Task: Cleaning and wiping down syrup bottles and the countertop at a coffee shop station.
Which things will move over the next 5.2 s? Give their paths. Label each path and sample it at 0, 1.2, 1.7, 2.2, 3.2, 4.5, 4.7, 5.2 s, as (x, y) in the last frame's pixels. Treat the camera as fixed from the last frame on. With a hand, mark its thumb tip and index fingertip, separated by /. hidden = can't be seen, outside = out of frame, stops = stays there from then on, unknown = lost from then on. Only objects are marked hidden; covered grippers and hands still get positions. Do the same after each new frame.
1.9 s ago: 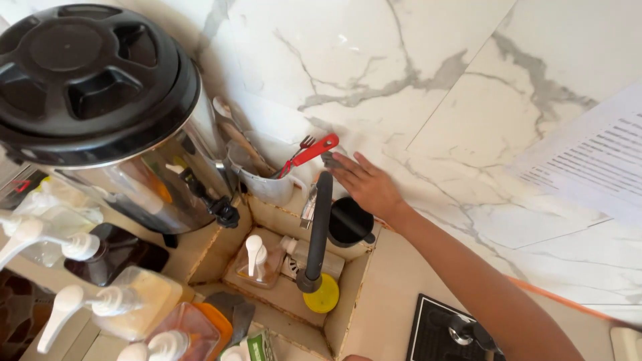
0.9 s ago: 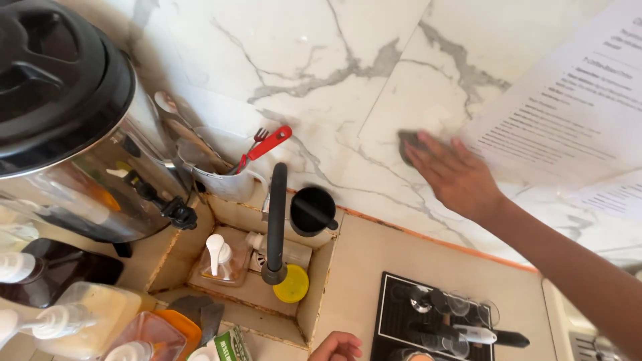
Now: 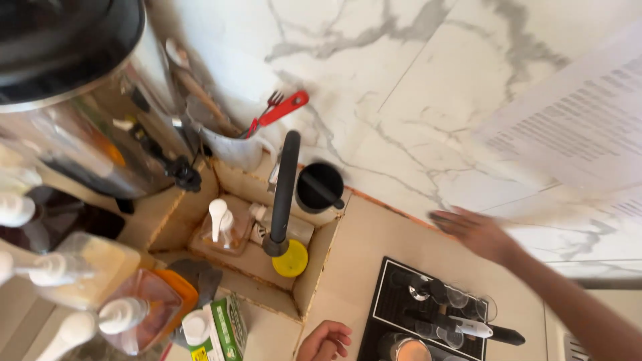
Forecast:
small grey wiping cloth: (439, 217) (526, 215) (600, 241) (580, 232) (562, 251) (376, 160) (426, 164) (344, 341)
left hand: (328, 345)/(346, 334) (352, 322)/(366, 312) (398, 326)/(414, 319) (467, 343)/(484, 341) (423, 325)/(436, 324) (380, 328)/(394, 316) (381, 332)/(396, 321) (354, 350)/(355, 333)
right hand: (452, 227)/(433, 209) (537, 248)/(524, 216) (568, 253)/(619, 238) (558, 249)/(598, 229) (581, 242)/(580, 229) (382, 164)/(378, 158) (448, 174)/(431, 168) outside

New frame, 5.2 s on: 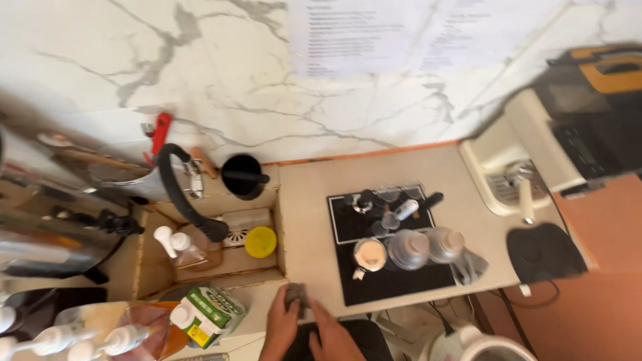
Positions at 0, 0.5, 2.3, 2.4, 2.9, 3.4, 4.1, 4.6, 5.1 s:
small grey wiping cloth: (295, 297) (275, 298) (261, 342) (261, 342) (230, 318) (210, 302) (185, 236) (203, 207) (215, 235)
green and white milk carton: (209, 315) (209, 315) (190, 304) (197, 312) (337, 350) (374, 339) (365, 337) (354, 357) (341, 343)
left hand: (299, 299)/(299, 286) (297, 312)/(284, 284) (213, 318)/(129, 342) (208, 326)/(132, 333) (281, 351)/(288, 303) (215, 305)/(218, 300) (173, 223)/(186, 220) (167, 195)/(185, 197) (213, 239)/(212, 230)
right hand: (312, 335)/(314, 299) outside outside outside outside/(338, 319) (374, 358)/(382, 320) (365, 359)/(372, 317) outside/(363, 337) outside/(354, 328)

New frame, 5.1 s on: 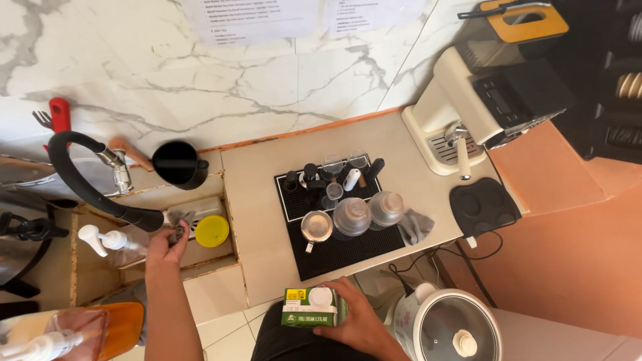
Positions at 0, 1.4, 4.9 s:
small grey wiping cloth: (179, 224) (179, 230) (409, 88)
left hand: (176, 228)/(174, 219) (159, 219)/(160, 221) (405, 88)/(401, 88)

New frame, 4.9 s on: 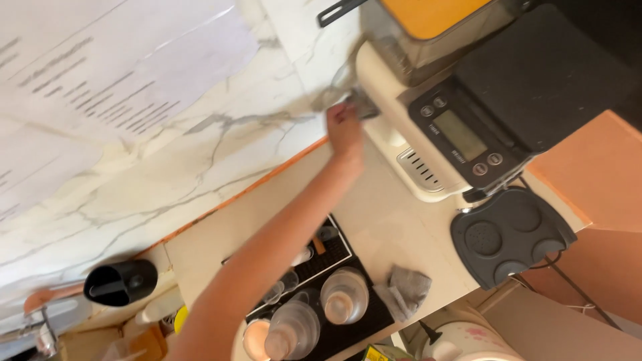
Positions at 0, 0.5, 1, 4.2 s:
small grey wiping cloth: (359, 104) (389, 125) (313, 219) hidden
green and white milk carton: hidden hidden outside (348, 150)
left hand: (353, 107)/(349, 107) (391, 130)/(386, 123) (295, 206)/(305, 199) outside

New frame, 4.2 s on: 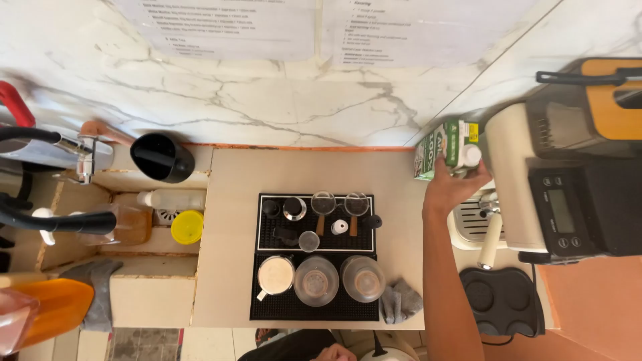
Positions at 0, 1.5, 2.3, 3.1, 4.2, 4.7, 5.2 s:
small grey wiping cloth: hidden outside outside outside outside (42, 329) outside
green and white milk carton: (446, 149) (320, 233) stops
amber caramel syrup pump bottle: (42, 309) (42, 309) (42, 309) (42, 309) (45, 300) (77, 284) (51, 337)
left hand: (346, 349)/(353, 352) outside outside outside outside (49, 347)/(60, 325) outside
right hand: (438, 155)/(478, 157) (267, 318)/(245, 300) (149, 345)/(119, 337) outside outside outside/(11, 298) outside

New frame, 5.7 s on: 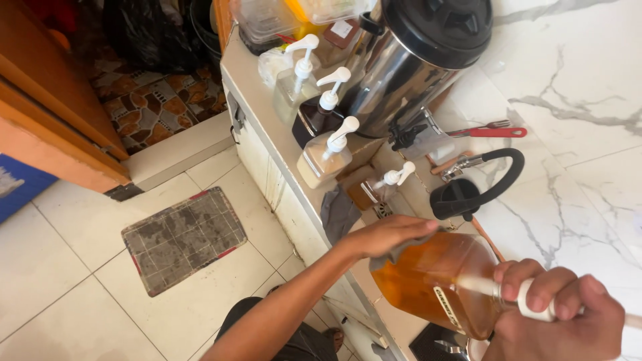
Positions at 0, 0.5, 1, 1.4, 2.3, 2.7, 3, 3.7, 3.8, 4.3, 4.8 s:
small grey wiping cloth: (399, 248) (389, 265) (508, 252) (380, 270) (388, 295) (422, 285) (497, 252) (421, 293) (440, 294) (495, 339) outside
amber caramel syrup pump bottle: (436, 281) (448, 267) (411, 267) (454, 329) (490, 321) (478, 310) (455, 282) (500, 356) outside outside outside
left hand: (427, 222)/(426, 234) (383, 234)/(406, 231) (496, 283)/(499, 269) (429, 267)/(445, 289) (413, 272)/(432, 273) (414, 268)/(408, 237) (520, 329)/(514, 275) (450, 283)/(481, 291) (464, 295)/(495, 312) outside outside
right hand: (587, 289)/(561, 321) (612, 300)/(579, 314) (579, 322)/(545, 352) outside outside outside outside outside outside outside outside

